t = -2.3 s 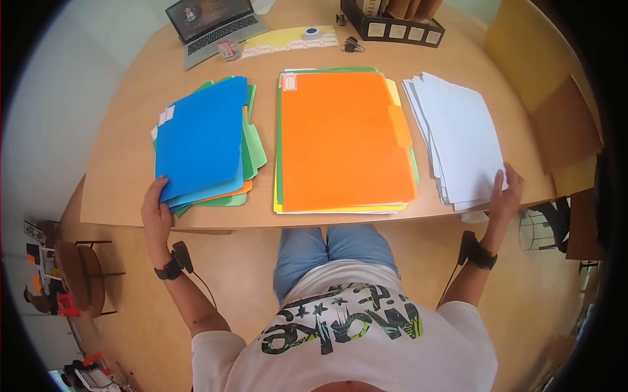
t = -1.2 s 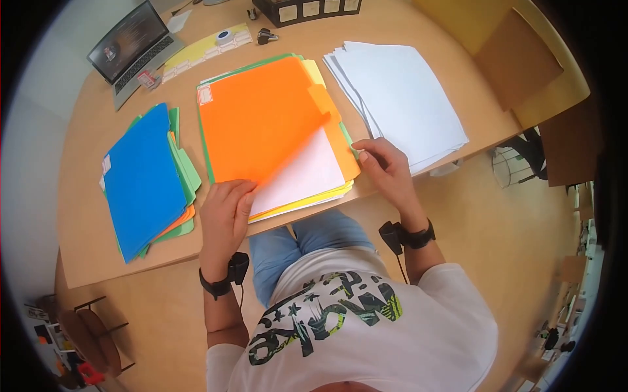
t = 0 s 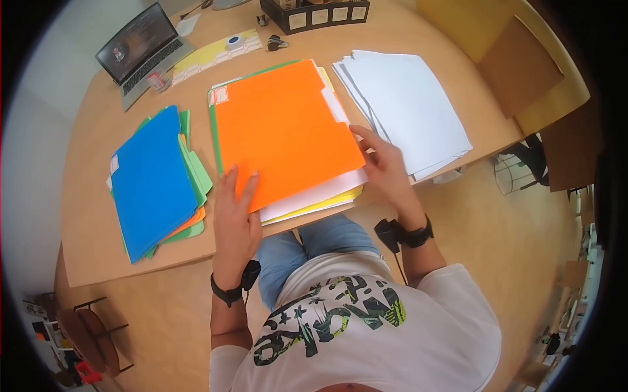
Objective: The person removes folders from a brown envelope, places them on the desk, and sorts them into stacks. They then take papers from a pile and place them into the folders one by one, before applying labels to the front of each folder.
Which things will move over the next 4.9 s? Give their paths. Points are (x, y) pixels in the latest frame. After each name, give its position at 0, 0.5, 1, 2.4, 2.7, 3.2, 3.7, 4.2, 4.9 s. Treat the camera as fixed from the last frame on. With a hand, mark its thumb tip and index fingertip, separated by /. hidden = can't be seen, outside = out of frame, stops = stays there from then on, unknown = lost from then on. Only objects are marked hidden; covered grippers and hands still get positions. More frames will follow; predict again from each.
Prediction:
orange folder: (285, 132) (216, 142) (153, 180) (152, 184) (152, 184) (152, 184) hidden hidden hidden
green folder: hidden (310, 130) (310, 130) (263, 125) (272, 134) (266, 136) (148, 170) (151, 183) (151, 183)
white paper sheet: (319, 191) (411, 107) (402, 104) (408, 106) (408, 106) hidden hidden hidden hidden
white paper sheet: hidden hidden hidden (296, 167) (310, 196) (400, 96) (409, 104) stops
left hand: (241, 213)/(253, 175) (160, 219)/(159, 186) (131, 250)/(131, 227) (249, 196)/(244, 193) (240, 203)/(241, 173) (202, 204)/(205, 169) (124, 244)/(116, 219) (139, 247)/(131, 223) (259, 193)/(251, 175)
right hand: (360, 152)/(352, 131) (466, 131)/(460, 116) (451, 124)/(447, 109) (327, 164)/(347, 163) (338, 161)/(347, 156) (451, 124)/(453, 124) (457, 127)/(464, 115) (383, 145)/(379, 136) (358, 166)/(357, 156)

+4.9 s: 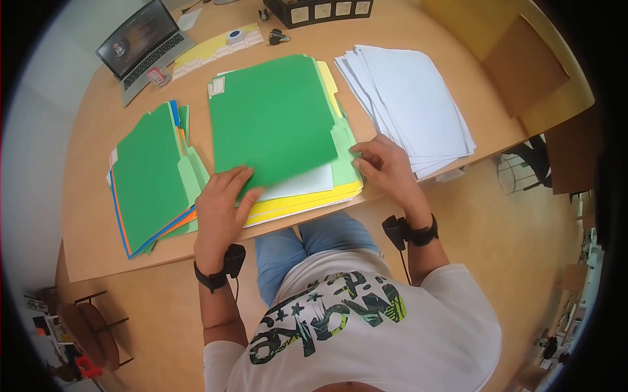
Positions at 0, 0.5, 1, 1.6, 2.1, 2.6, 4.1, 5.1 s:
green folder: (275, 122) (257, 127) (275, 145) (241, 133) (144, 173) (129, 193) stops
green folder: hidden hidden hidden (275, 130) (275, 130) (275, 130) (211, 144) (266, 156)
white paper sheet: (306, 182) (301, 166) (318, 201) (411, 100) (407, 98) (415, 103) (415, 103) hidden
white paper sheet: hidden hidden hidden hidden hidden hidden (271, 139) (417, 104)
left hand: (256, 189)/(248, 171) (252, 203)/(249, 194) (260, 219)/(265, 191) (182, 212)/(186, 175) (127, 241)/(128, 215) (235, 213)/(224, 184) (212, 215)/(206, 194) (187, 210)/(193, 189)
right hand: (358, 163)/(356, 152) (331, 162)/(356, 164) (336, 157)/(338, 134) (465, 128)/(458, 115) (452, 126)/(447, 111) (362, 151)/(356, 143) (308, 147)/(324, 113) (459, 137)/(464, 112)

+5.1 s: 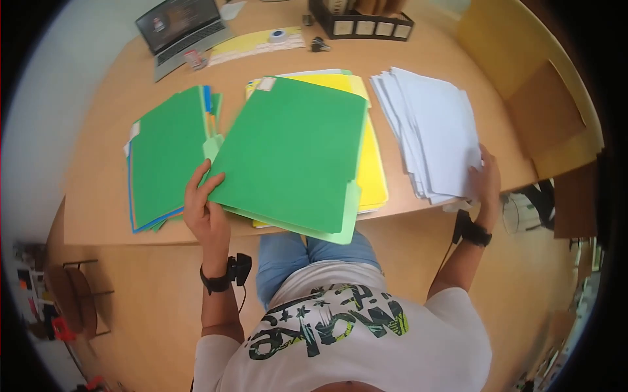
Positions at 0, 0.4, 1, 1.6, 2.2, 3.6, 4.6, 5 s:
green folder: (292, 157) (174, 156) (178, 156) (178, 156) (178, 156) hidden hidden hidden
yellow folder: (368, 157) (368, 157) (368, 157) (318, 138) (293, 121) (180, 149) stops
yellow folder: hidden hidden hidden hidden hidden (314, 151) (314, 151) (310, 134)
white paper sheet: hidden hidden hidden (338, 197) (316, 168) (441, 135) stops
left hand: (208, 194)/(218, 174) (122, 215)/(124, 199) (274, 209)/(264, 178) (284, 200)/(274, 180) (257, 201)/(254, 183) (135, 212)/(141, 193) (290, 217)/(282, 190) (270, 203)/(270, 197)
right hand: (473, 170)/(482, 146) (399, 175)/(399, 157) (379, 176)/(374, 168) (391, 175)/(384, 157) (351, 169)/(363, 167) (443, 150)/(443, 140) (388, 170)/(386, 164) (386, 174)/(382, 170)

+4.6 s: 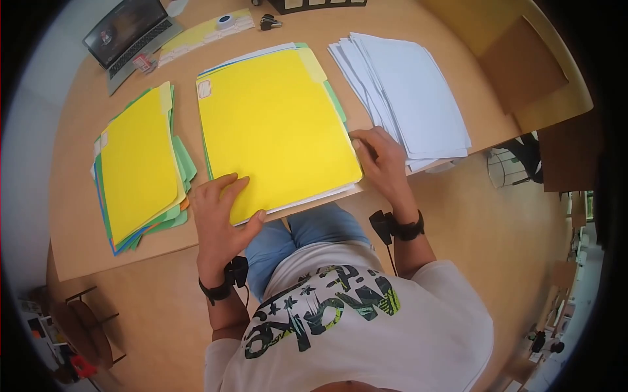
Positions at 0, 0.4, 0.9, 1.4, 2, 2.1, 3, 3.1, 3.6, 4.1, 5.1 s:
yellow folder: (278, 135) (268, 117) (253, 109) (255, 110) (256, 111) (254, 109) (276, 134) (279, 134) (265, 133) (133, 140) (139, 167)
white paper sheet: hidden (304, 177) (292, 162) (296, 165) (299, 162) (299, 162) (296, 205) (299, 204) (399, 94) (407, 91) (411, 93)
left hand: (259, 210)/(244, 183) (234, 200)/(234, 193) (222, 206)/(223, 196) (228, 206)/(227, 197) (226, 208)/(224, 197) (224, 209)/(225, 198) (238, 218)/(233, 191) (233, 216)/(230, 187) (198, 211)/(200, 183) (105, 235)/(99, 217) (253, 207)/(237, 185)
right hand: (358, 142)/(355, 136) (356, 146)/(352, 143) (326, 163)/(350, 152) (329, 186)/(350, 142) (345, 207)/(360, 158) (340, 204)/(357, 159) (336, 172)/(333, 147) (344, 174)/(337, 156) (456, 129)/(452, 111) (459, 131)/(463, 109) (364, 158)/(355, 150)

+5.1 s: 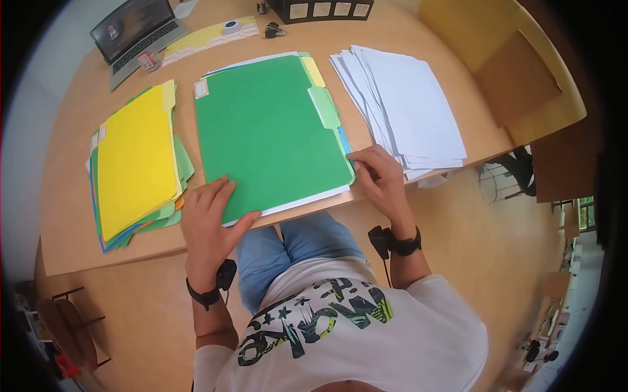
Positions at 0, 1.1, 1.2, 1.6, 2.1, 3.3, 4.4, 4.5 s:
green folder: (272, 137) (269, 127) (265, 130) (255, 133) (119, 147) (136, 162) stops
yellow folder: hidden hidden hidden (340, 163) (340, 163) (271, 119) (259, 108) (277, 119)
white paper sheet: hidden (316, 190) (348, 122) (404, 110) (404, 104) (413, 106) stops
white paper sheet: hidden hidden hidden hidden hidden (307, 168) (289, 155) (304, 180)
left hand: (248, 210)/(233, 186) (220, 212)/(223, 182) (215, 209)/(219, 179) (187, 205)/(187, 177) (87, 224)/(82, 207) (242, 194)/(236, 184) (230, 196)/(229, 185) (235, 199)/(235, 179)
right hand: (361, 165)/(353, 156) (362, 150)/(364, 145) (395, 136)/(396, 131) (458, 130)/(460, 125) (458, 130)/(465, 120) (354, 156)/(356, 149) (338, 162)/(342, 153) (344, 161)/(341, 147)

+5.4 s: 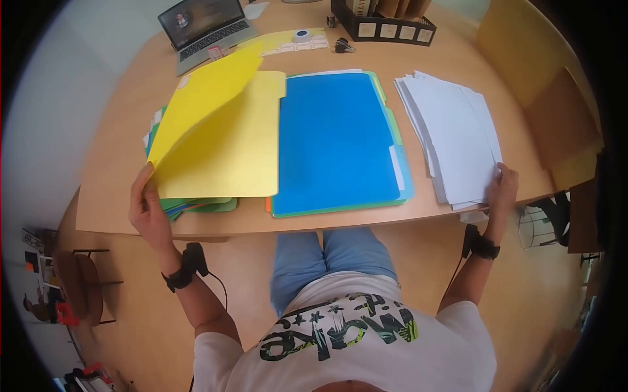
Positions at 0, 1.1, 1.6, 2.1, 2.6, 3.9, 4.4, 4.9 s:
yellow folder: (216, 127) (193, 146) (193, 146) (193, 146) (193, 146) (193, 146) (193, 146) hidden
blue folder: (339, 142) (339, 142) (339, 142) (339, 142) (339, 142) (327, 124) (289, 135) (187, 144)
white paper sheet: (396, 167) (396, 167) (396, 167) (396, 167) (396, 167) (336, 187) (399, 114) (464, 136)
left hand: (149, 183)/(149, 169) (313, 214)/(296, 178) (315, 213)/(296, 179) (318, 209)/(298, 176) (319, 209)/(299, 179) (284, 198)/(289, 180) (208, 180)/(214, 157) (145, 202)/(150, 186)
right hand: (500, 175)/(500, 163) (413, 179)/(410, 173) (412, 184)/(405, 173) (405, 194)/(407, 175) (394, 210)/(404, 177) (348, 177)/(369, 135) (436, 165)/(448, 134) (488, 183)/(492, 159)

